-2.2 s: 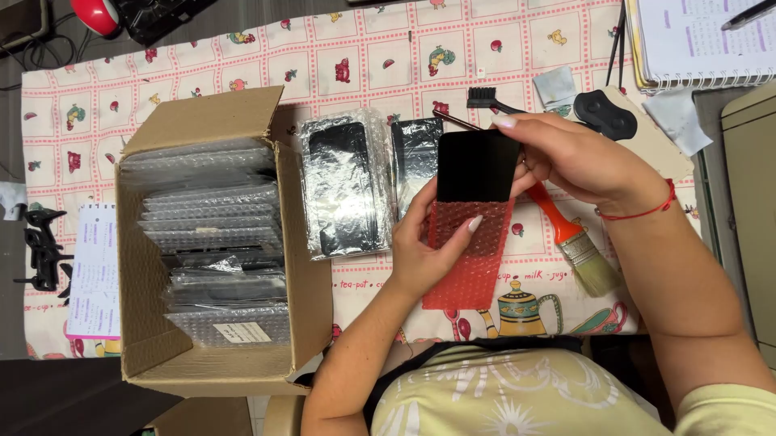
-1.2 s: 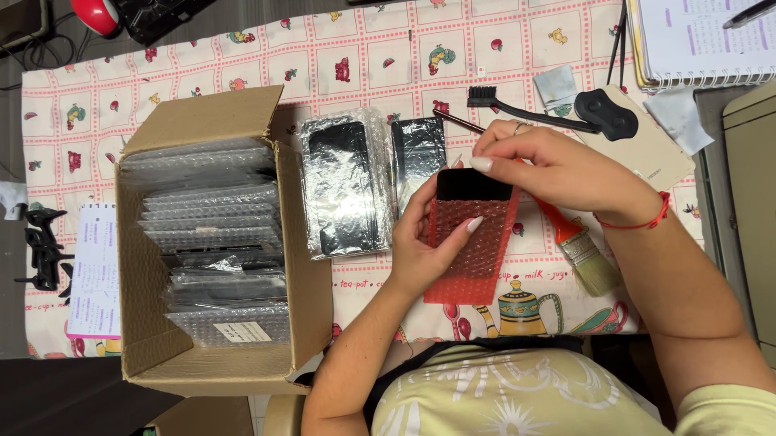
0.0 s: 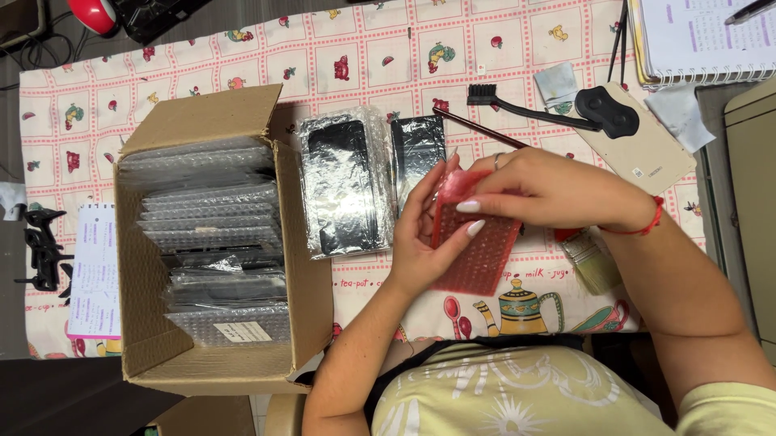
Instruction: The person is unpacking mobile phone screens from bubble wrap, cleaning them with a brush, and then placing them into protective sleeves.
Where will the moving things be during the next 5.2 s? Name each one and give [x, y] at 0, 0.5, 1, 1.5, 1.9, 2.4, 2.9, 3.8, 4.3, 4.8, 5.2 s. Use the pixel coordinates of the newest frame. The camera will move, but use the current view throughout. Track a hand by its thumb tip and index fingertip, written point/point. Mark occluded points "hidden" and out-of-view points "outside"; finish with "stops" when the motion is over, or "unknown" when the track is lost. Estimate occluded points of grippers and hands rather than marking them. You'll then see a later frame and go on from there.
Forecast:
black phone screen: [475, 243] [512, 195] [515, 191] [507, 189] [505, 235] [484, 225] hidden hidden hidden hidden [490, 250]
red bubble wrap sleeve: [477, 235] [516, 184] [520, 181] [510, 185] [512, 235] [482, 221] [488, 235] [482, 332] [491, 313] [507, 281] [495, 248]
left hand: [476, 225]/[439, 163] [488, 231]/[488, 206] [490, 229]/[495, 208] [458, 220]/[470, 191] [456, 250]/[464, 215] [451, 224]/[457, 193] [450, 248]/[451, 233] [505, 355]/[491, 319] [515, 337]/[511, 308] [515, 316]/[512, 258] [469, 298]/[445, 250]
right hand: [468, 206]/[477, 225] [532, 131]/[568, 176] [537, 126]/[527, 87] [544, 139]/[506, 164] [552, 231]/[497, 226] [492, 203]/[477, 192] [490, 245]/[469, 233] [500, 333]/[498, 333] [508, 320]/[512, 316] [533, 288]/[538, 277] [532, 232]/[533, 221]

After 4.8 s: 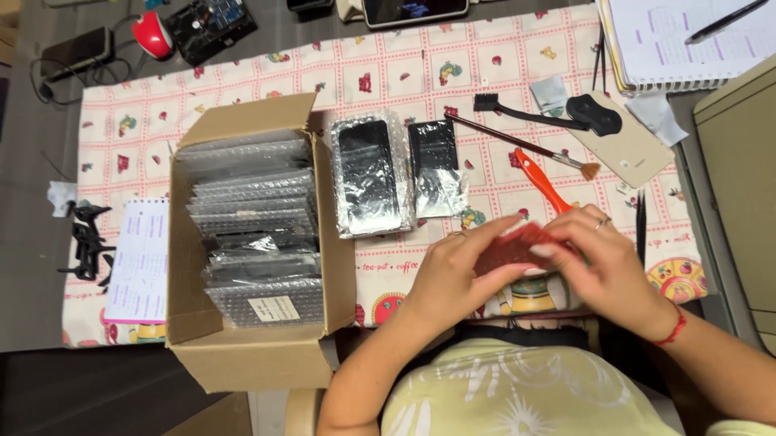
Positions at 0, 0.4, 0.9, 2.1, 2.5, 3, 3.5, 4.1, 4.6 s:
red bubble wrap sleeve: [515, 249] [502, 233] [502, 228] stops
orange-handled paintbrush: [563, 210] [563, 210] [575, 228] [493, 271] [493, 142] [415, 27] [410, 32] [533, 132] [533, 212]
left hand: [524, 271]/[519, 219] [481, 275]/[458, 232] [468, 266]/[458, 234] [467, 286]/[429, 228] [468, 287]/[441, 239] [463, 279]/[442, 238] [461, 275]/[440, 238] [467, 282]/[444, 242] [472, 288]/[439, 243]
right hand: [539, 251]/[542, 244] [534, 216]/[534, 209] [569, 244]/[588, 235] [477, 267]/[490, 275] [492, 148]/[500, 151] [424, 38]/[432, 23] [417, 43]/[424, 26] [527, 137]/[516, 126] [521, 216]/[517, 191]

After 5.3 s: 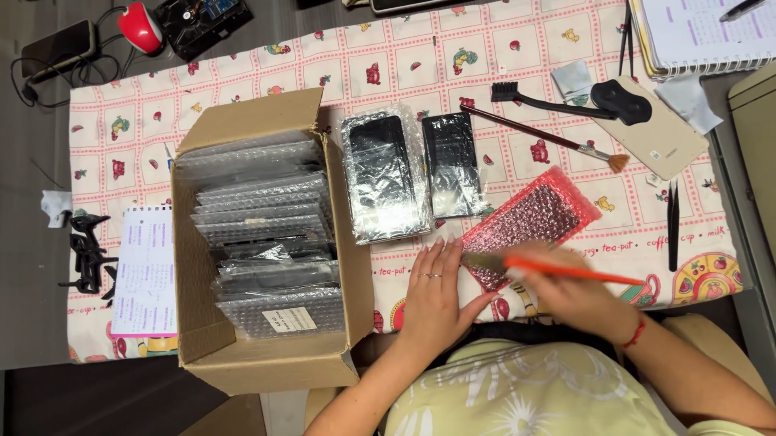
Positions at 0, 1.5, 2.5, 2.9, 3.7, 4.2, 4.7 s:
orange-handled paintbrush: [521, 264] [534, 240] [577, 213] [500, 299] [568, 249] [517, 279] [614, 196]
right hand: [513, 272]/[499, 265] [511, 235]/[513, 216] [559, 202]/[560, 184] [483, 300]/[470, 289] [544, 232]/[543, 218] [503, 282]/[490, 273] [606, 186]/[602, 179]

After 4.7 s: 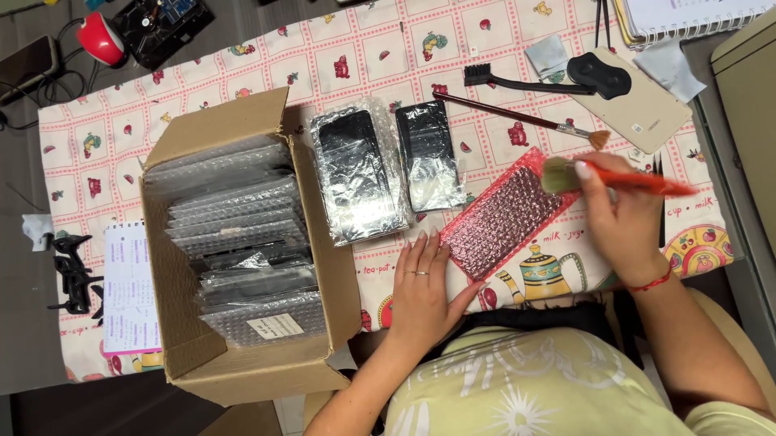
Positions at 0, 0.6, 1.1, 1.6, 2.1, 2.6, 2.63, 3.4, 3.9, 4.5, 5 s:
orange-handled paintbrush: [594, 178] [498, 273] [605, 164] [519, 272] [503, 283] [616, 189] [613, 191] [505, 292] [596, 187] [543, 197] [512, 206]
right hand: [585, 168]/[582, 160] [480, 279]/[466, 271] [596, 154]/[589, 146] [491, 267]/[489, 253] [496, 288]/[481, 283] [604, 184]/[603, 172] [602, 188]/[600, 177] [495, 294]/[480, 287] [583, 189]/[579, 177] [528, 198]/[525, 213] [499, 206]/[490, 198]

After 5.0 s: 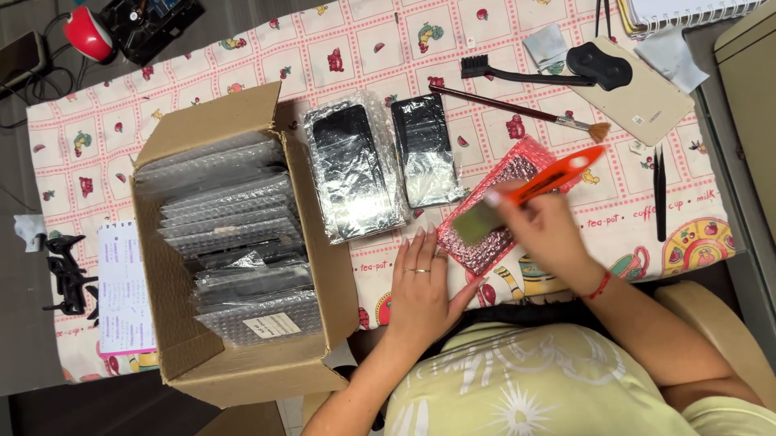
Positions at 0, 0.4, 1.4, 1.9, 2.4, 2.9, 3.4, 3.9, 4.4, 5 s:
black phone screen: [497, 213] [503, 213] [516, 206] stops
red bubble wrap sleeve: [503, 207] [508, 207] [519, 205] stops
orange-handled paintbrush: [512, 201] [644, 146] [666, 185] [505, 247] [520, 278] [523, 230] [545, 260] [537, 230] [565, 202] [587, 214]
left hand: [484, 280]/[444, 252] [477, 278]/[459, 238] [476, 284]/[482, 277] [481, 293]/[485, 280] [482, 291]/[480, 280] stops
right hand: [498, 202]/[489, 193] [622, 136]/[608, 136] [674, 158]/[637, 159] [491, 255]/[477, 240] [506, 278]/[507, 278] [512, 231]/[506, 222] [532, 262]/[549, 271] [526, 234]/[522, 219] [558, 204]/[550, 190] [575, 208]/[574, 216]

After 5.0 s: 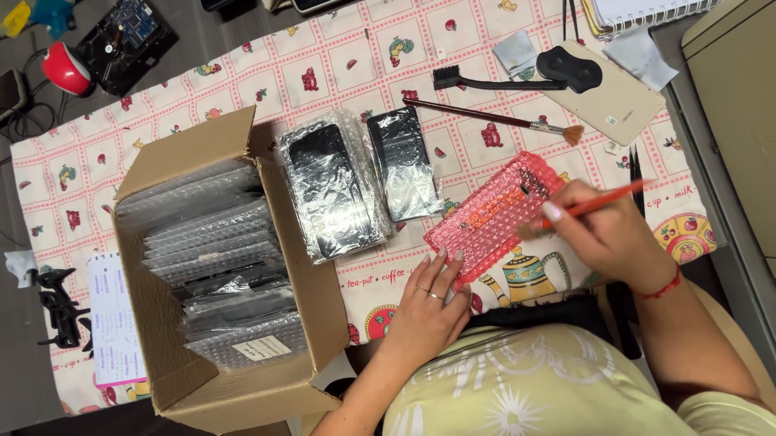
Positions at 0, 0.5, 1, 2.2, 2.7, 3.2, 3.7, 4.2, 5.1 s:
black phone screen: [496, 217] [496, 217] [496, 217] [496, 217] [496, 217] [496, 217] [496, 217] [484, 215] [407, 163]
red bubble wrap sleeve: [498, 216] [498, 216] [498, 216] [498, 216] [498, 216] [498, 216] [498, 216] [487, 214] [406, 160]
orange-handled paintbrush: [564, 216] [578, 199] [588, 190] [503, 219] [475, 223] [614, 136] [560, 162] [557, 175] [557, 175]
right hand: [551, 210]/[552, 218] [562, 197]/[580, 215] [584, 182]/[590, 196] [495, 212]/[495, 203] [460, 220]/[454, 218] [603, 120]/[601, 114] [566, 163]/[566, 144] [546, 195]/[540, 167] [431, 145]/[451, 127]

